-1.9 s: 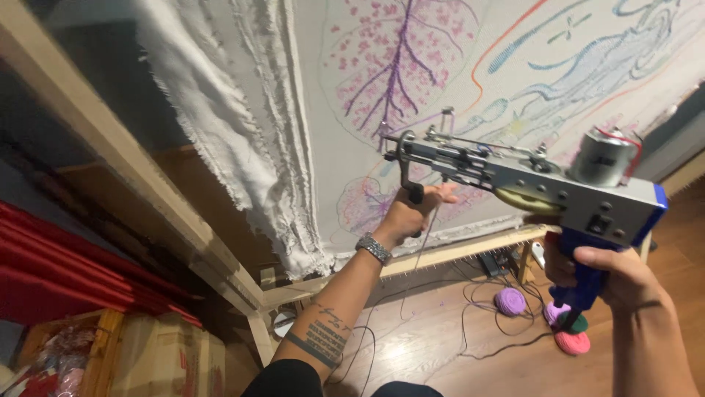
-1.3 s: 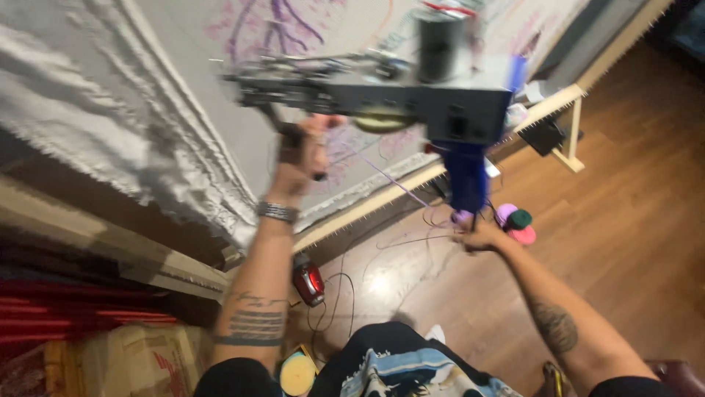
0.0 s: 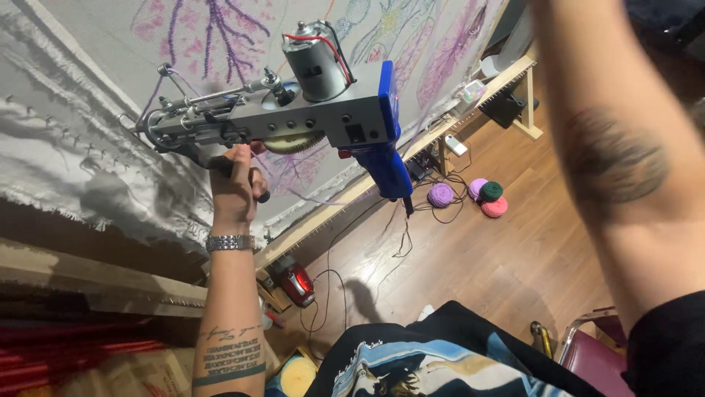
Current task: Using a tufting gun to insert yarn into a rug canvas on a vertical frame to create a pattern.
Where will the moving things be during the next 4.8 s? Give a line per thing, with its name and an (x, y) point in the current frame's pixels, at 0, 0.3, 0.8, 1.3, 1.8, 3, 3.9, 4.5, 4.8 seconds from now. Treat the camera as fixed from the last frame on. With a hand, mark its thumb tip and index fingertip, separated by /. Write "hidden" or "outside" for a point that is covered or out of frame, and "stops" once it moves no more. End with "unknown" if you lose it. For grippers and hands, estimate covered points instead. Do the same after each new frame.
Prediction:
blue and silver tufting gun: (300, 124) (315, 114) (333, 90) (367, 97) (383, 103) (336, 102) (296, 117) (296, 111) (298, 106)
purple yarn strand: (319, 201) (328, 182) (307, 182) (300, 186) (300, 193) (276, 186) (255, 158) (255, 158) hidden
left hand: (240, 143)/(253, 147) (247, 136)/(260, 143) (257, 132)/(272, 128) (289, 136)/(301, 133) (296, 105)/(299, 96) (259, 99)/(261, 94) (160, 99)/(147, 94) (155, 95)/(138, 88) (158, 94)/(140, 82)

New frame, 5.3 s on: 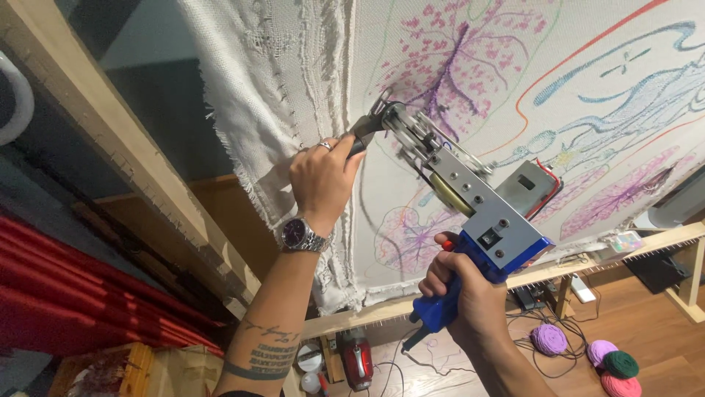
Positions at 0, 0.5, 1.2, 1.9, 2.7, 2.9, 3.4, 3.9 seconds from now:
blue and silver tufting gun: (474, 198) (478, 195) (489, 190) (496, 191) (515, 191) (518, 189) (529, 188) (545, 194)
left hand: (358, 155)/(348, 138) (360, 150)/(350, 135) (368, 145)/(359, 130) (375, 147)/(365, 129) (385, 140)/(377, 124) (388, 140)/(379, 125) (398, 138)/(391, 117) (409, 136)/(401, 118)
right hand: (444, 258)/(437, 236) (447, 256)/(440, 234) (458, 253)/(450, 229) (462, 257)/(454, 234) (475, 256)/(469, 231) (478, 255)/(473, 231) (486, 256)/(479, 232) (500, 258)/(492, 232)

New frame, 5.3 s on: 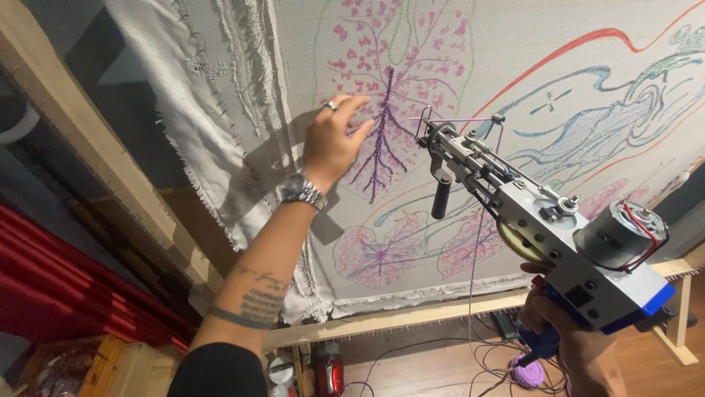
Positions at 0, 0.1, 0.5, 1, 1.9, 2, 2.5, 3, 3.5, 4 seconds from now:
blue and silver tufting gun: (548, 240) (552, 240) (559, 243) (561, 244) (555, 257) (558, 262) (548, 263) (554, 267) (552, 266) (552, 256)
purple yarn strand: (476, 254) (476, 254) (476, 254) (476, 254) (476, 254) (476, 254) (465, 296) (459, 309) (460, 309) (455, 287)
left hand: (367, 119)/(367, 99) (376, 115)/(376, 93) (371, 100)/(367, 95) (364, 121)/(365, 126) (380, 192)/(370, 151) (383, 193)/(371, 152) (453, 268)/(451, 239) (461, 267)/(463, 265) (462, 260)/(462, 257) (460, 238)/(460, 232)
right hand: (534, 306)/(532, 265) (540, 308)/(535, 269) (545, 310)/(541, 279) (547, 312)/(539, 286) (558, 340)/(556, 328) (561, 344)/(559, 329) (572, 331)/(561, 317) (587, 334)/(577, 322) (581, 332)/(557, 305) (574, 325)/(562, 291)

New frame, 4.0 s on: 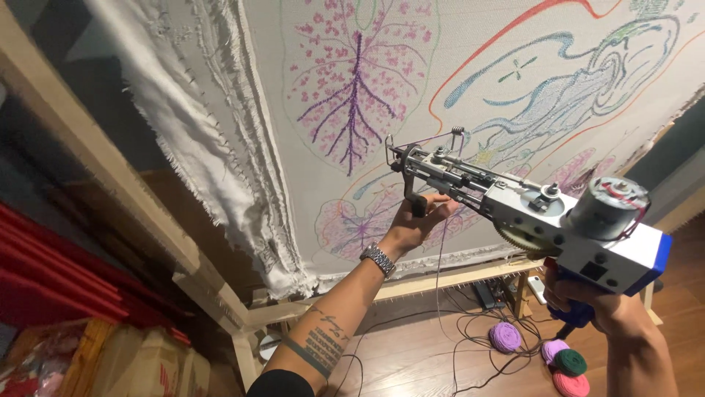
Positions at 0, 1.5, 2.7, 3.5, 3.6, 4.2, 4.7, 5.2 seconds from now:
blue and silver tufting gun: (540, 226) (540, 206) (528, 187) (472, 150) (473, 150) (474, 152) (476, 156) (469, 145)
purple yarn strand: (441, 254) (461, 209) stops
left hand: (449, 210)/(450, 205) (464, 163)/(455, 184) (448, 152)/(436, 170) (390, 126)/(376, 131) (390, 126)/(378, 132) (392, 126)/(382, 124) (395, 127)/(386, 126) (415, 146)/(404, 138)
right hand: (558, 292)/(548, 260) (549, 272)/(557, 244) (529, 249)/(535, 237) (470, 211)/(484, 192) (477, 210)/(489, 195) (494, 205)/(502, 195) (504, 211)/(515, 204) (502, 201)/(512, 191)

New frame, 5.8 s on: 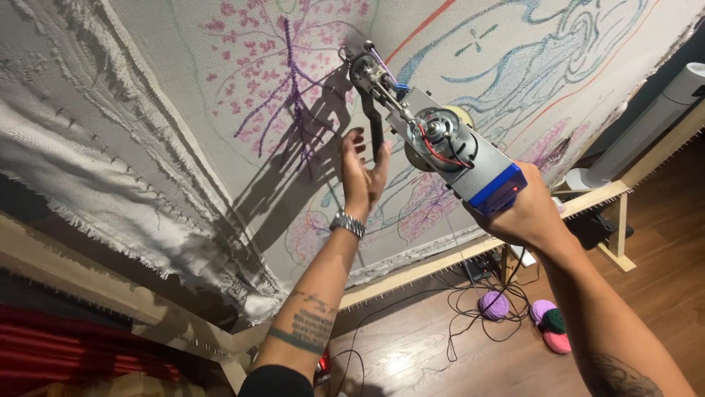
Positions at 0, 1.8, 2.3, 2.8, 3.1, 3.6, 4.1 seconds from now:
blue and silver tufting gun: (435, 132) (407, 138) (402, 139) (407, 132) (422, 127) (442, 131) (442, 145)
purple yarn strand: (449, 226) (551, 255) (545, 216) (535, 152) (498, 170) (411, 210) (411, 210)
left hand: (391, 146)/(367, 133) (482, 209)/(472, 215) (477, 207)/(469, 213) (479, 205)/(469, 212) (496, 205)/(486, 211) (494, 228)/(480, 208) (387, 140)/(364, 128)
right hand: (463, 206)/(493, 194) (595, 229)/(583, 234) unknown

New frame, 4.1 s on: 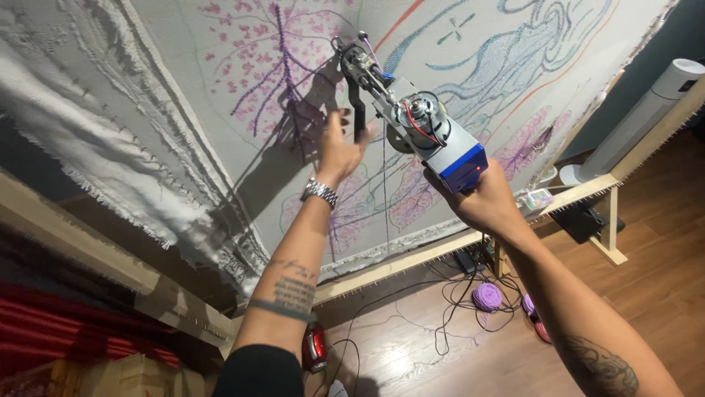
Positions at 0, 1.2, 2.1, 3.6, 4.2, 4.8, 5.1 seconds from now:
blue and silver tufting gun: (419, 125) (428, 132) (429, 135) (424, 132) (424, 128) (425, 125) (437, 123)
left hand: (375, 128)/(354, 116) (351, 117)/(344, 118) (347, 116)/(339, 114) (335, 113)/(330, 112) (331, 111)/(326, 110) (329, 109)/(327, 110) (331, 114)/(325, 115)
right hand: (419, 177)/(453, 189) (458, 182)/(463, 169) (462, 192)/(464, 170) (475, 195)/(466, 147) (474, 195)/(465, 141) (469, 188)/(466, 158) (465, 193)/(464, 161)

